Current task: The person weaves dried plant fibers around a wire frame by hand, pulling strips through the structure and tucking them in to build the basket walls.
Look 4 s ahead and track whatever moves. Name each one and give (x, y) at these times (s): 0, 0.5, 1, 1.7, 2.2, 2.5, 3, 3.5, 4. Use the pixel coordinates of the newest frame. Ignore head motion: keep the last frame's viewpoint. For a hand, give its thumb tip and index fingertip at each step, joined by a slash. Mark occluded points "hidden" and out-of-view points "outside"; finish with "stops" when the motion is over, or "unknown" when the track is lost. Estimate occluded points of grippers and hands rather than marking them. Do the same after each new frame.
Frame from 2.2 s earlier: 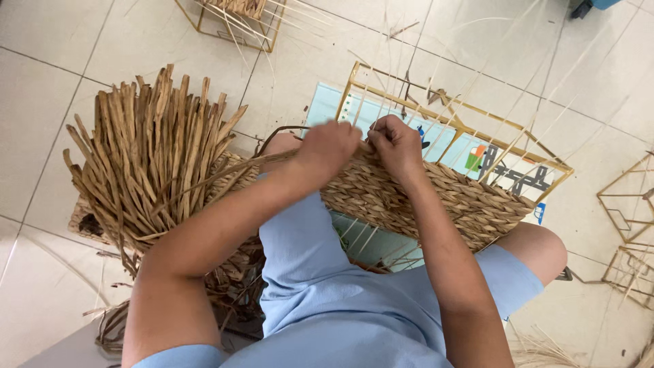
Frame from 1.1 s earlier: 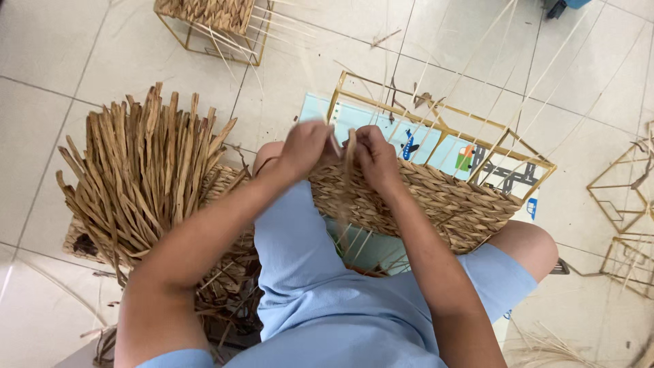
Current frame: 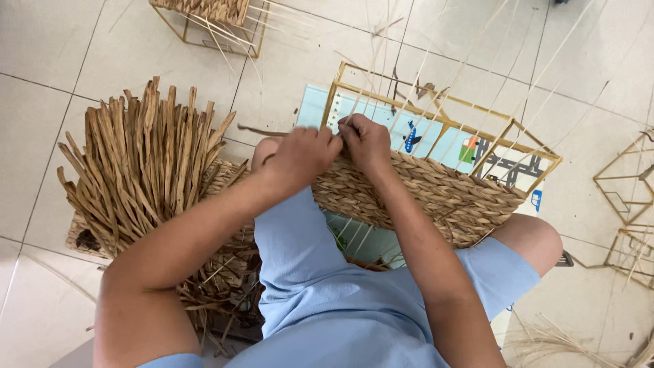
partly woven wire-frame basket: (421, 182) (423, 181) (421, 179) (422, 172) (413, 168) (412, 172) (402, 171) (415, 196) (420, 209)
long wide dried fiber strip: hidden hidden (330, 54) (379, 115) (291, 78) (252, 115) (290, 109) stops
short dried fiber strip: hidden hidden (255, 130) (300, 137) (287, 135) (285, 130) (274, 139) stops
thin bent dark fiber strip: hidden (281, 151) (285, 151) (291, 151) (274, 155) (286, 159) (275, 173) stops
left hand: (323, 147)/(325, 142) (309, 122)/(292, 113) (326, 100)/(324, 95) (307, 105)/(313, 99) (250, 93)/(248, 88) (181, 100)/(185, 95) (229, 153)/(228, 154) (262, 141)/(262, 142) (263, 144)/(262, 145)
right hand: (342, 126)/(344, 126) (325, 132)/(331, 132) (329, 123)/(334, 119) (329, 129)/(328, 116) (331, 131)/(322, 97) (350, 128)/(346, 94) (365, 125)/(366, 94) (471, 176)/(467, 181) (474, 181)/(469, 186)

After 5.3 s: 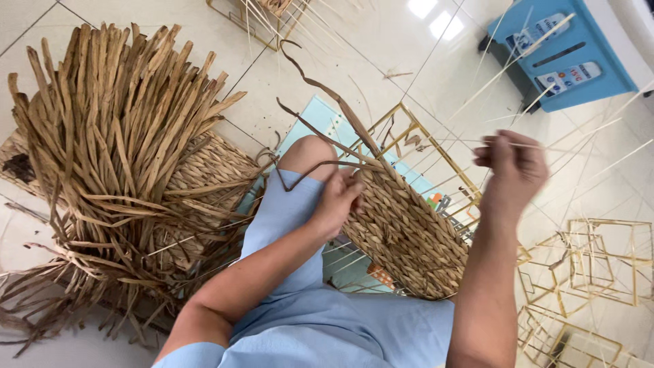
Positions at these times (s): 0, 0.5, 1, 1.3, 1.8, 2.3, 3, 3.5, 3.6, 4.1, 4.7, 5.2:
partly woven wire-frame basket: (419, 220) (412, 228) (409, 230) (406, 227) (405, 226) (404, 226) (410, 231) (414, 228) (422, 226) (433, 236) (430, 238) (443, 248)
long wide dried fiber strip: (340, 102) (340, 102) (340, 102) (340, 102) (340, 102) (334, 104) (346, 254) (336, 274) (327, 269) (312, 278) (287, 290) (414, 292)
short dried fiber strip: (322, 136) (322, 136) (322, 136) (322, 136) (322, 136) (322, 136) (371, 121) (408, 126) (416, 121) (418, 160) (387, 162) (395, 177)
thin bent dark fiber strip: (319, 165) (316, 173) (317, 172) (319, 170) (320, 186) (319, 170) (394, 128) hidden hidden hidden hidden hidden
thin white reed stick: (521, 145) (522, 144) (468, 99) (465, 99) (469, 101) hidden hidden hidden hidden hidden hidden hidden
left hand: (363, 180)/(363, 169) (359, 180)/(360, 162) (362, 177)/(365, 167) (360, 178)/(362, 170) (362, 179)/(367, 171) (366, 177)/(367, 172) (378, 155)/(374, 155) (379, 154)/(384, 160) (377, 153)/(381, 158) (367, 179)/(383, 172) (368, 165)/(373, 160) (386, 181)/(390, 175)
right hand: (507, 137)/(506, 134) (495, 136)/(496, 134) (386, 151)/(389, 150) (387, 146)/(390, 151) (368, 134)/(380, 135) (374, 155)/(378, 155) (403, 174)/(399, 163) (395, 167)/(395, 160) (384, 170)/(388, 160) (387, 203)/(388, 198) (379, 242)/(380, 237) (407, 189)/(390, 189)

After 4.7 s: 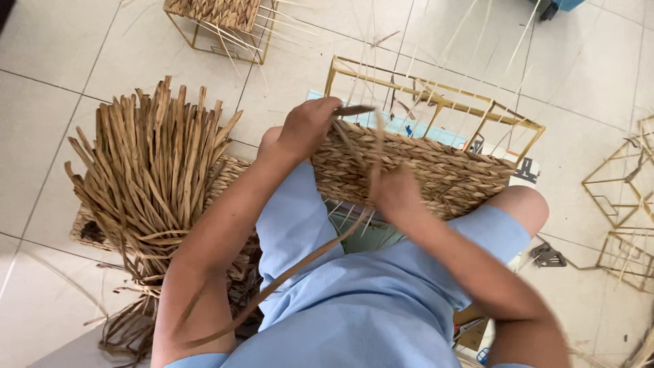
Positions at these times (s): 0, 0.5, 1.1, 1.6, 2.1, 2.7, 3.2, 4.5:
partly woven wire-frame basket: (417, 162) (434, 167) (432, 169) (429, 167) (428, 166) (432, 166) (428, 164) (393, 155)
long wide dried fiber strip: (312, 258) (435, 223) (422, 209) (465, 165) (445, 179) hidden hidden hidden
short dried fiber strip: (353, 110) (391, 119) (385, 170) (383, 166) hidden hidden hidden hidden
left hand: (334, 118)/(335, 111) (354, 126)/(355, 119) (357, 118)/(350, 115) (356, 118)/(352, 119) (361, 119)/(363, 120) (367, 121)/(366, 115) (366, 122)/(364, 121) (224, 189)/(226, 187)
right hand: (377, 187)/(378, 182) (379, 126)/(366, 134) (395, 146)/(390, 132) (400, 142)/(406, 128) (366, 161)/(381, 154) (385, 131)/(379, 114) (423, 132)/(446, 106) (459, 180)/(465, 169)

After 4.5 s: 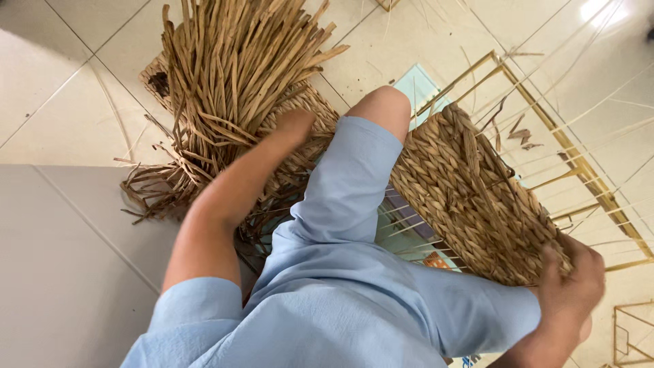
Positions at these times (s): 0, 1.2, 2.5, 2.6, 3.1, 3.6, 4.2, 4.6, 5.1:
partly woven wire-frame basket: (490, 189) (531, 210) (526, 218) (527, 216) (519, 217) (519, 216) (519, 213) (517, 217) (520, 219)
long tan fiber strip with dark tip: hidden hidden (566, 263) (564, 264) (508, 234) (499, 241) (489, 249) (532, 202) (638, 201)
left hand: (307, 123)/(309, 122) (405, 125)/(408, 122) (494, 133)/(498, 128) (501, 134)/(512, 127) (498, 150)/(501, 146) (504, 144)/(509, 137) (494, 137)/(493, 141) (498, 159)/(510, 153) (508, 160)/(510, 156)
right hand: (547, 255)/(563, 248) outside (493, 160)/(501, 157) (493, 176)/(505, 173) (540, 169)/(529, 165) (531, 204)/(542, 184) (548, 217)/(554, 219) (537, 211)/(541, 211) (521, 168)/(528, 152)

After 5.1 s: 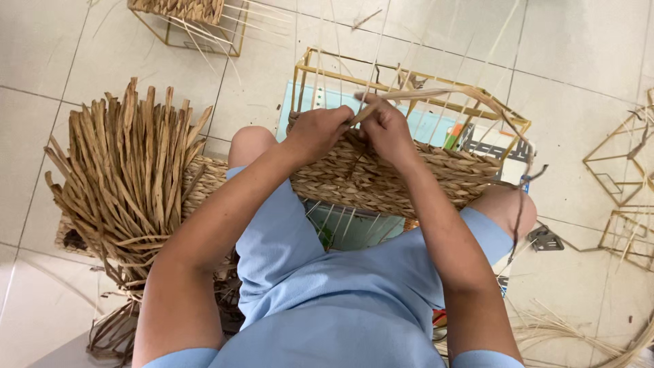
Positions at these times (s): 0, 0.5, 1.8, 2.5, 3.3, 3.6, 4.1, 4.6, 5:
partly woven wire-frame basket: (401, 156) (397, 155) (397, 161) (397, 160) (390, 158) stops
long tan fiber strip with dark tip: (450, 91) (448, 141) (463, 178) (389, 164) (378, 158) (381, 159) (421, 192) (510, 122) (469, 172)
long dark brown fiber strip: hidden hidden hidden hidden hidden hidden hidden (431, 219) (433, 248)
left hand: (347, 124)/(347, 120) (351, 123)/(352, 123) (362, 148)/(373, 136) (364, 138)/(366, 129) (365, 129)/(363, 130) (369, 135)/(374, 130) (375, 132)/(374, 128) (375, 131)/(378, 128) (382, 133)/(376, 133)
right hand: (366, 122)/(362, 107) (410, 144)/(451, 99) (392, 145)/(399, 131) (382, 124)/(382, 115) (388, 146)/(390, 143) (384, 161)/(393, 157) (386, 136)/(386, 125) (486, 152)/(545, 125) (410, 158)/(412, 153)

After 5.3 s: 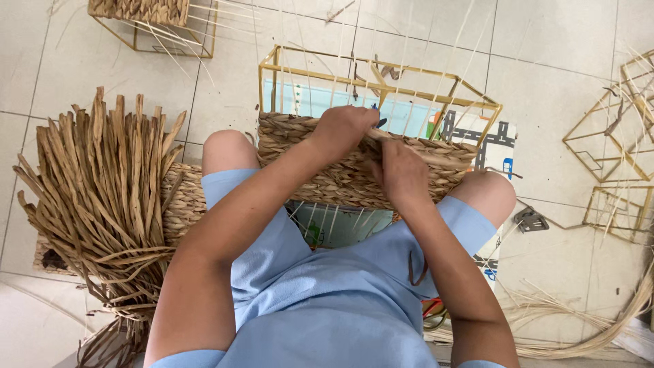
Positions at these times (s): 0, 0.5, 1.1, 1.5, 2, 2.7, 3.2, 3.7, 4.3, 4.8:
long tan fiber strip with dark tip: (434, 158) (394, 142) (343, 213) (378, 202) (379, 201) (378, 202) (360, 211) stops
long dark brown fiber strip: (417, 266) (414, 118) (415, 122) (396, 47) (330, 91) (335, 104) (348, 93) (396, 114) (462, 153) (503, 178)
left hand: (367, 129)/(370, 124) (372, 130)/(369, 127) (368, 127)/(370, 125) (361, 119)/(366, 118) (367, 122)/(366, 116) (371, 134)/(378, 127) (369, 138)/(377, 133) (372, 140)/(379, 133) (389, 187)/(410, 165) (162, 179)/(158, 171)
right hand: (375, 163)/(388, 148) (402, 149)/(402, 141) (383, 126)/(379, 121) (384, 107)/(387, 100) (392, 136)/(394, 132) (389, 143)/(395, 131) (391, 158)/(393, 151) (423, 179)/(429, 171) (541, 133)/(608, 129) (569, 155)/(575, 150)

